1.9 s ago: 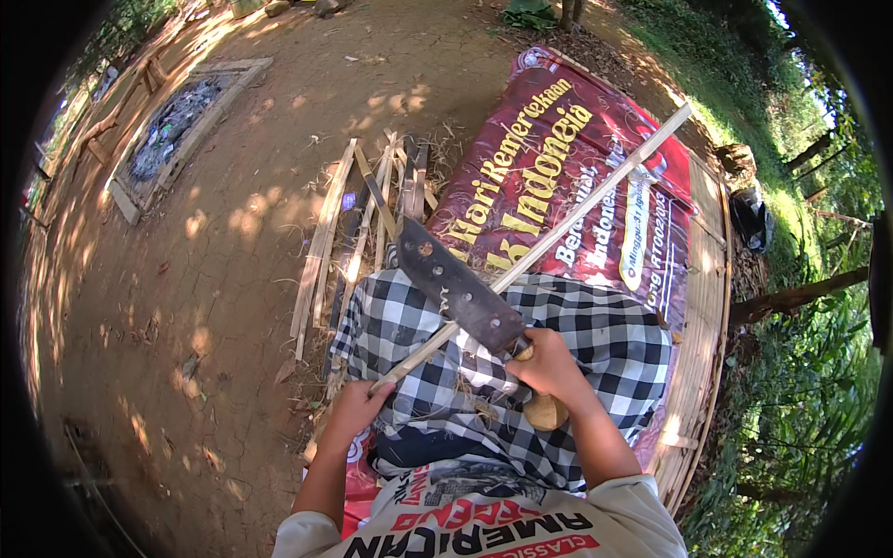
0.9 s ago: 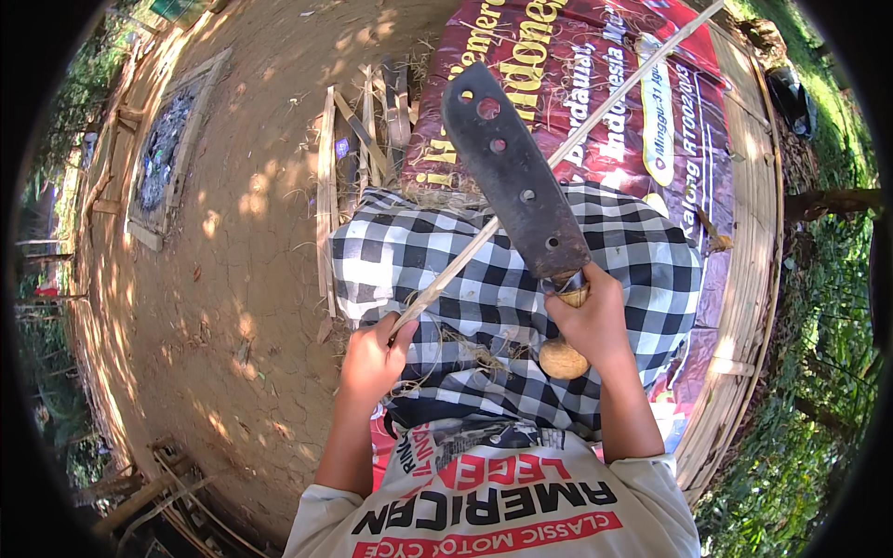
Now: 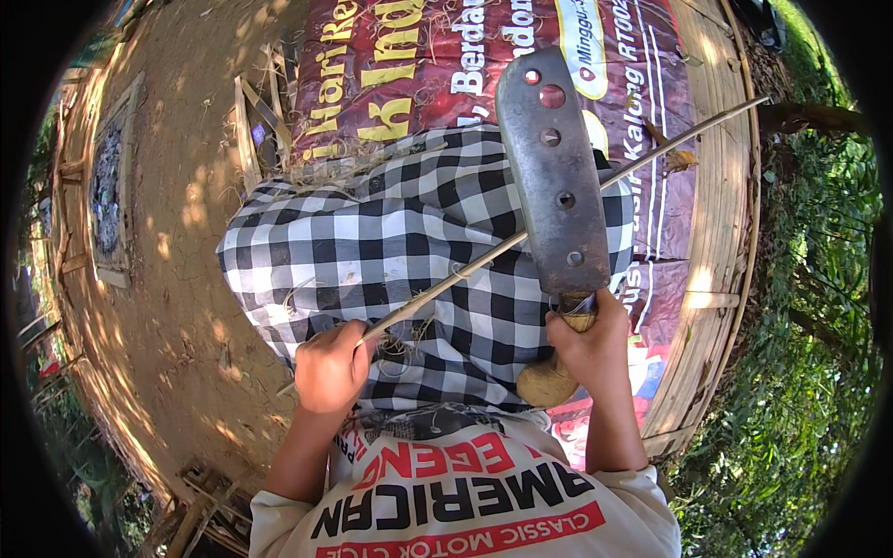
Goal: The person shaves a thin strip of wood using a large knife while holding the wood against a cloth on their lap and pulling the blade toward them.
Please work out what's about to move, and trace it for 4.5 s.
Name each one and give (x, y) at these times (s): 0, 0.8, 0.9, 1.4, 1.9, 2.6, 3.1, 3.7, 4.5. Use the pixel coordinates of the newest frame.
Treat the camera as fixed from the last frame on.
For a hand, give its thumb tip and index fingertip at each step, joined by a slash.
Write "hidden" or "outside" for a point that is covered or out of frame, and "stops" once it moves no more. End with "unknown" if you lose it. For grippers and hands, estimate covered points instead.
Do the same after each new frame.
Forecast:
large knife with holes in the blade and a wooden handle: (567, 223) (573, 241) (533, 266) (481, 287) (511, 267) (514, 276) (474, 298) (478, 298) (469, 300)
long thin bamboo strip: (522, 237) (514, 240) (489, 259) (507, 241) (469, 271) (469, 270) (491, 251) (492, 249) (486, 256)
left hand: (370, 336)/(358, 333) (383, 336)/(368, 337) (385, 336)/(370, 336) (383, 336)/(368, 339) (392, 330)/(376, 335) (393, 328)/(378, 334) stops
right hand: (554, 317)/(563, 301) (556, 323)/(567, 310) (532, 349)/(540, 335) (511, 359)/(523, 344) (512, 354)/(520, 339) (520, 355)/(525, 343) (505, 378)/(505, 365) (495, 380)/(496, 365) (498, 380)/(500, 370)

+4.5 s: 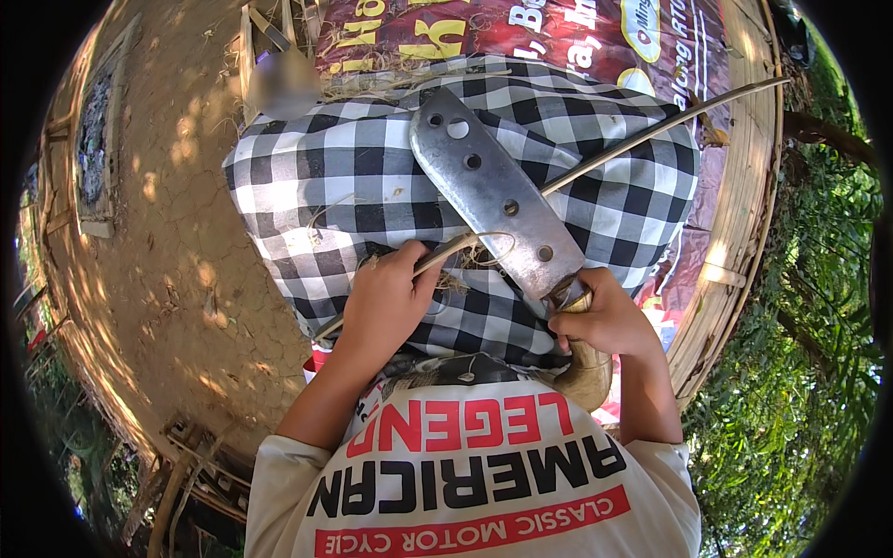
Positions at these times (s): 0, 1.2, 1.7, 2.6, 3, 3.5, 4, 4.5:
large knife with holes in the blade and a wooden handle: (525, 234) (566, 197) (552, 148) (552, 158) (542, 176) (509, 170) (558, 151) (521, 170)
long thin bamboo strip: (548, 188) (565, 180) (566, 178) (544, 195) (573, 162) (548, 142) (538, 116) (541, 119)
left hand: (438, 261)/(419, 265) (499, 255)/(496, 242) (479, 257)/(476, 240) (339, 339)/(323, 320) (331, 328)/(321, 310) (300, 282)/(287, 281) (311, 262)/(296, 266) (333, 259)/(313, 274)
right hand: (553, 324)/(553, 314) (563, 281)/(568, 275) (530, 217)/(542, 212) (536, 229)/(546, 221) (532, 254)/(537, 244) (522, 273)/(525, 261) (542, 249)/(542, 233) (531, 263)/(531, 250)

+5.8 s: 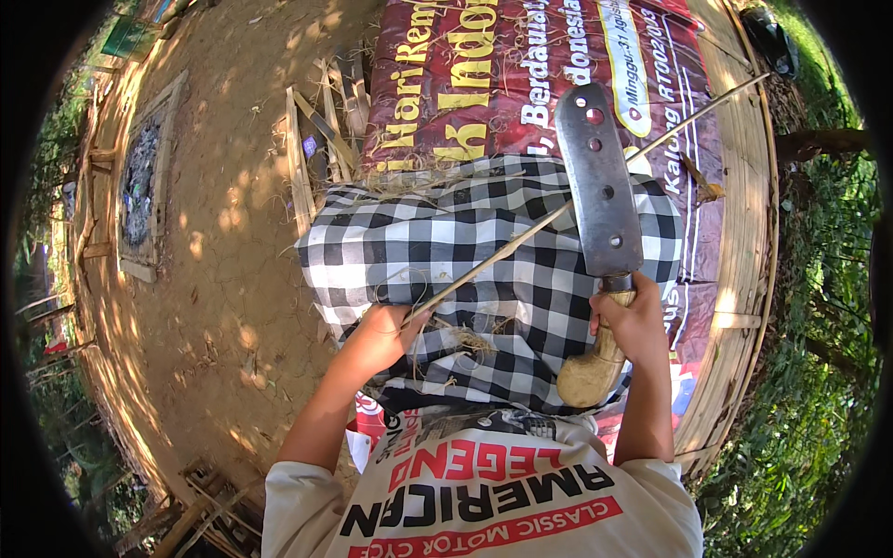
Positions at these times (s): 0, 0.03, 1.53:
large knife with holes in the blade and a wooden handle: (610, 240) (612, 241) (532, 187)
long thin bamboo strip: (561, 211) (564, 205) (519, 138)
left hand: (425, 315)/(416, 325) (425, 314)/(416, 323) (379, 349)/(368, 357)
right hand: (595, 297)/(599, 291) (595, 298)/(600, 291) (564, 259)/(577, 229)

